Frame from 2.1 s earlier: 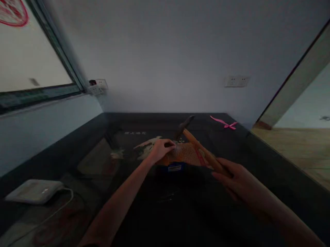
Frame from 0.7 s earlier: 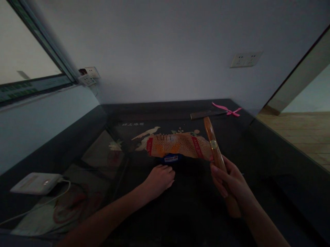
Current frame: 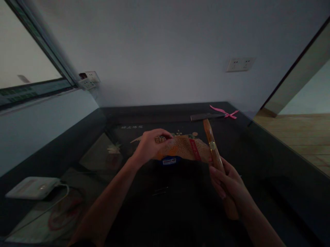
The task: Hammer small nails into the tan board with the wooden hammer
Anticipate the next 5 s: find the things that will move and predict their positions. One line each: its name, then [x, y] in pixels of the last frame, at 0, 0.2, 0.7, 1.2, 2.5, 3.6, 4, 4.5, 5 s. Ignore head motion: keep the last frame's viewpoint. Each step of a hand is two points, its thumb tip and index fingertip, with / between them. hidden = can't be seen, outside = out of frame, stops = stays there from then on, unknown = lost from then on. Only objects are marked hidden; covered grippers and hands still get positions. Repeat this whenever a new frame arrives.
wooden-handled hammer: [213, 150] [212, 150] [210, 150] [204, 139] [195, 143] [201, 142] [211, 149] [209, 152] [211, 153]
left hand: [171, 142]/[172, 141] [170, 135]/[170, 134] [170, 138]/[171, 138] [170, 140]/[170, 140] [171, 141]/[170, 141] [171, 142]/[171, 141] [152, 151]/[154, 147] [156, 196]/[157, 195] [162, 191]/[166, 189]
right hand: [207, 166]/[208, 163] [207, 167]/[207, 163] [205, 167]/[205, 163] [203, 165]/[204, 158] [206, 166]/[202, 162] [203, 168]/[202, 159] [205, 169]/[206, 164] [203, 172]/[204, 166] [205, 172]/[206, 167]

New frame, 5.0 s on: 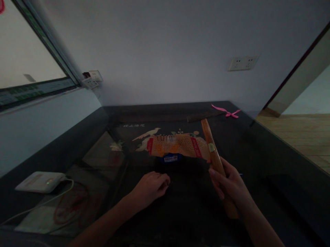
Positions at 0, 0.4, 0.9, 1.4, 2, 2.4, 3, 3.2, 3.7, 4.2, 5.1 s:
wooden-handled hammer: [212, 150] [212, 150] [210, 150] [208, 150] [207, 152] [206, 151] [200, 143] [206, 136] [198, 141] [199, 144] [202, 140]
small metal nail: [168, 183] [174, 169] [173, 132] [175, 134] [175, 138] stops
left hand: [164, 186]/[168, 185] [168, 170]/[173, 170] [172, 132]/[173, 132] [173, 135]/[174, 135] [175, 137]/[175, 137] [176, 137]/[176, 137] stops
right hand: [206, 169]/[207, 163] [206, 167]/[206, 163] [204, 167]/[204, 162] [203, 167]/[203, 162] [202, 167]/[202, 163] [201, 167]/[202, 163] [208, 166]/[209, 162] [211, 162]/[211, 158] [210, 164]/[207, 160] [211, 165]/[210, 163] [213, 166]/[210, 163]

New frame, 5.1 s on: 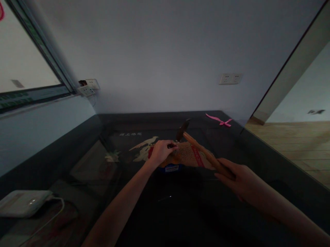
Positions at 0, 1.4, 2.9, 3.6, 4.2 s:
wooden-handled hammer: [203, 150] [206, 154] [213, 159] stops
small metal nail: [164, 198] [164, 198] [164, 197] [175, 177] [178, 145]
left hand: [177, 148]/[177, 147] [176, 149]/[176, 141] [162, 195]/[164, 196] [171, 176]/[170, 175] [177, 145]/[175, 143]
right hand: [216, 175]/[212, 172] [209, 175]/[206, 170] [213, 175]/[208, 167] stops

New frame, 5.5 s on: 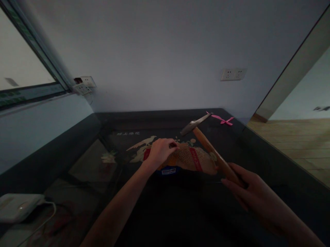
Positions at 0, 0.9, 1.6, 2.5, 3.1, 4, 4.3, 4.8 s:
wooden-handled hammer: [212, 151] [203, 154] [204, 156] [222, 162] [298, 200] [255, 207] [253, 214] [222, 186]
tan board on a blue box: [176, 158] [176, 158] [176, 158] [176, 158] [176, 158] [175, 157] [192, 150] [209, 148]
left hand: [177, 148]/[177, 147] [177, 148]/[176, 146] [176, 149]/[175, 147] [178, 150]/[175, 147] [153, 165]/[155, 167] [163, 168]/[159, 153] [179, 161]/[174, 148] [187, 165]/[182, 151]
right hand: [218, 180]/[215, 172] [217, 183]/[214, 180] [215, 186]/[213, 180] [229, 196]/[225, 184] [284, 234]/[270, 213] [274, 239]/[257, 213] [281, 236]/[269, 220] [234, 193]/[231, 185]

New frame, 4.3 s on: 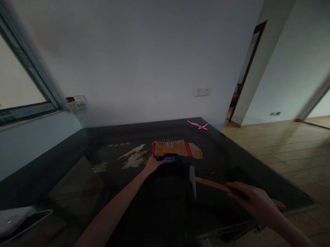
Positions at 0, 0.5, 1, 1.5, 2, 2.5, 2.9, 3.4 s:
wooden-handled hammer: [214, 185] [197, 174] [190, 166] [188, 166] [189, 166] [189, 165] stops
tan board on a blue box: [174, 150] [187, 146] stops
left hand: [165, 161]/[161, 151] [171, 162]/[167, 152] [174, 175]/[173, 162] [173, 174]/[172, 162] [173, 174]/[173, 162] [174, 174]/[173, 161] [174, 159]/[171, 150] [178, 158]/[176, 149]
right hand: [228, 193]/[224, 187] [205, 176]/[203, 172] [196, 167]/[195, 163] [194, 167]/[194, 163] [200, 170]/[196, 165] [200, 170]/[195, 163] [195, 169]/[191, 162] [195, 168]/[192, 160]

